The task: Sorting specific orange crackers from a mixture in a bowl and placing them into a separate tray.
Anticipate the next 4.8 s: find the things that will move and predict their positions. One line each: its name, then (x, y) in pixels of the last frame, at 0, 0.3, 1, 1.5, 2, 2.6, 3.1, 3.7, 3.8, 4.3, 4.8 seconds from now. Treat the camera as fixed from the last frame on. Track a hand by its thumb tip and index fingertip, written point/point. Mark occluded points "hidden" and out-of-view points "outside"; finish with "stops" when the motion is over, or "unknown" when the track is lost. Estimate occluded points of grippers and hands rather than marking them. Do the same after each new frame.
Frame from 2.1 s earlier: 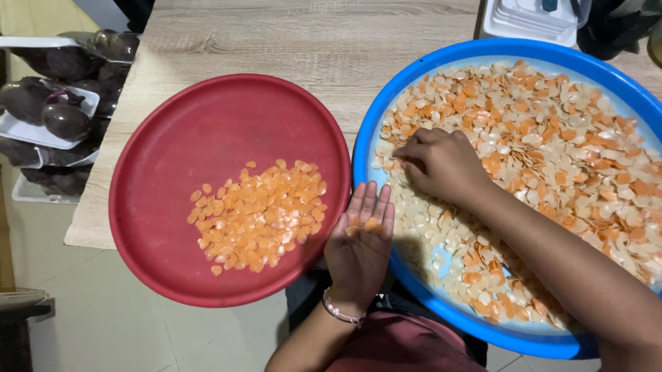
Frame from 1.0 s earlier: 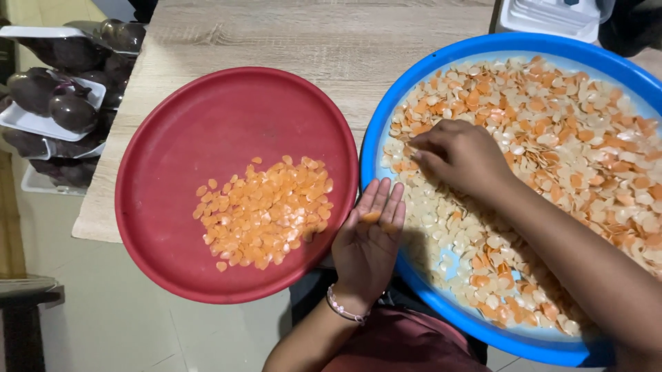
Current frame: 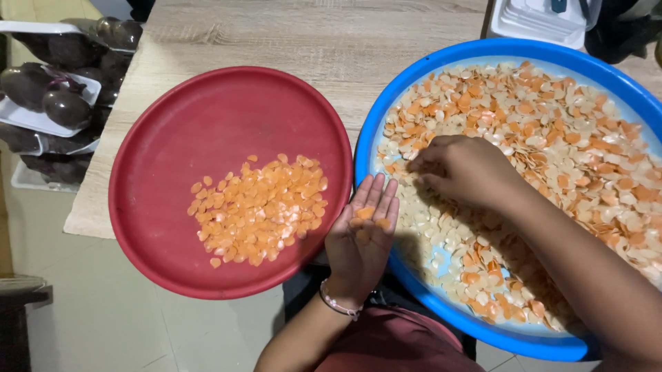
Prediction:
right hand: (420, 180)/(419, 166) (421, 181)/(419, 172) (411, 172)/(411, 160) (405, 170)/(400, 168) (416, 167)/(417, 157) (393, 181)/(384, 163) (382, 208)/(373, 202) (385, 220)/(371, 171) (384, 222)/(367, 167) (404, 165)/(390, 145) (425, 151)/(421, 140)

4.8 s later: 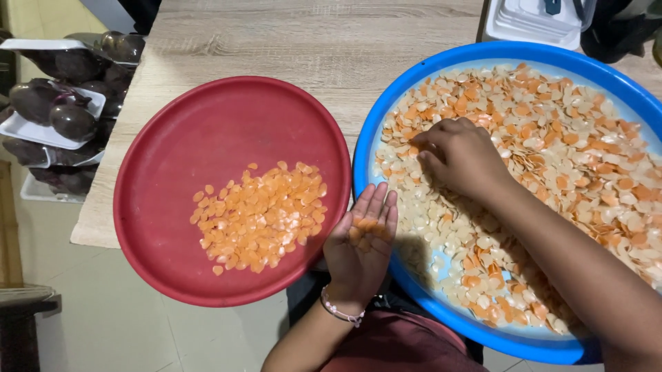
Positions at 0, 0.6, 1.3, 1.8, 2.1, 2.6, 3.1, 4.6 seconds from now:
right hand: (423, 155)/(419, 144) (420, 166)/(422, 158) (400, 179)/(392, 172) (421, 178)/(429, 171) (396, 193)/(387, 182) (400, 175)/(396, 170) (399, 176)/(399, 168) (405, 179)/(401, 172)

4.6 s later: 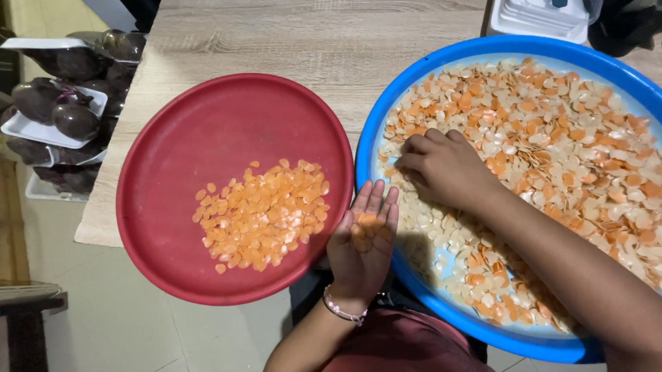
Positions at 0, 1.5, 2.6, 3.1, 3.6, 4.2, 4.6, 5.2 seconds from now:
right hand: (408, 176)/(405, 169) (420, 157)/(415, 139) (424, 154)/(421, 150) (394, 186)/(393, 178) (402, 184)/(401, 177) (398, 182)/(397, 177) (402, 174)/(396, 173) (399, 188)/(402, 179)

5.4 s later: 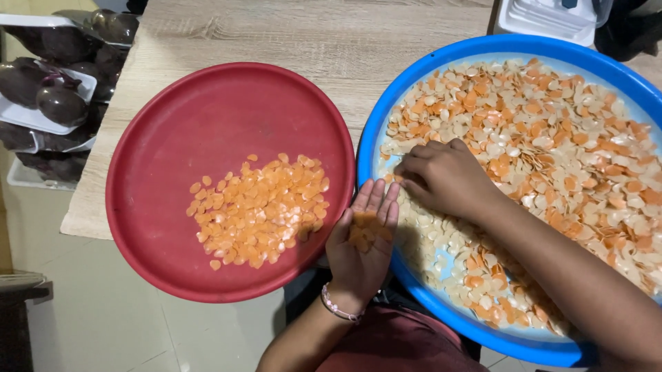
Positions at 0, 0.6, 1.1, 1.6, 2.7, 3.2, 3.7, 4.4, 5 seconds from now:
right hand: (403, 183)/(406, 177) (402, 172)/(393, 165) (400, 186)/(408, 178) (402, 186)/(407, 179) (391, 184)/(394, 174) (390, 190)/(391, 183) (395, 189)/(391, 184) (397, 179)/(406, 176) (406, 170)/(414, 171)

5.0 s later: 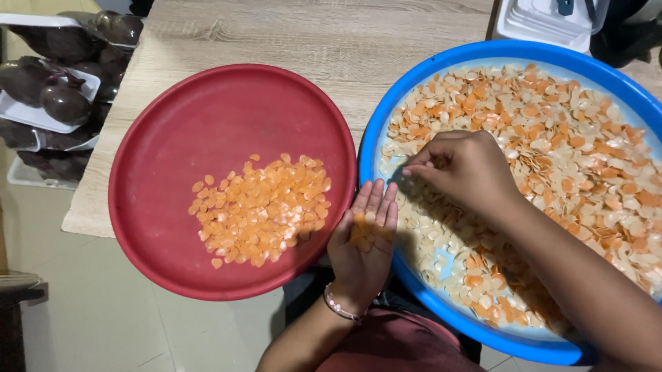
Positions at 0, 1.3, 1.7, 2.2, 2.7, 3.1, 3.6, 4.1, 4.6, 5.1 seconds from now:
right hand: (408, 169)/(415, 171) (413, 183)/(412, 175) (409, 174)/(413, 171) (387, 190)/(375, 186) (400, 156)/(401, 149) (390, 159)/(387, 148) (393, 156)/(394, 153) (388, 157)/(389, 144) (388, 145)/(390, 143) (387, 151)/(390, 146)

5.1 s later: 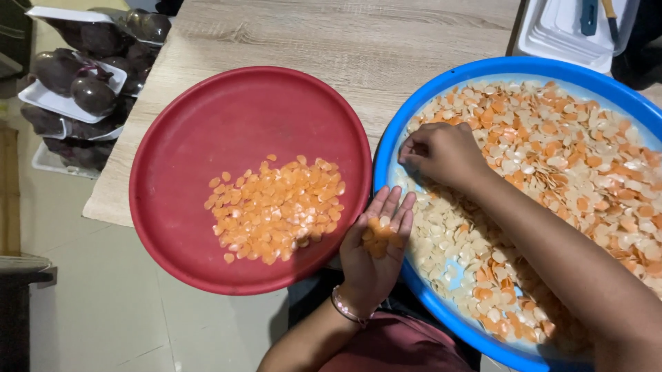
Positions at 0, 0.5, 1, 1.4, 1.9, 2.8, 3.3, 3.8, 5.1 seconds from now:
right hand: (403, 160)/(407, 155) (409, 165)/(412, 158) (417, 166)/(420, 159) (409, 207)/(410, 201) (441, 199)/(451, 192) (475, 196)/(482, 190) (447, 195)/(449, 191) (415, 219)/(411, 211) (450, 194)/(448, 194)

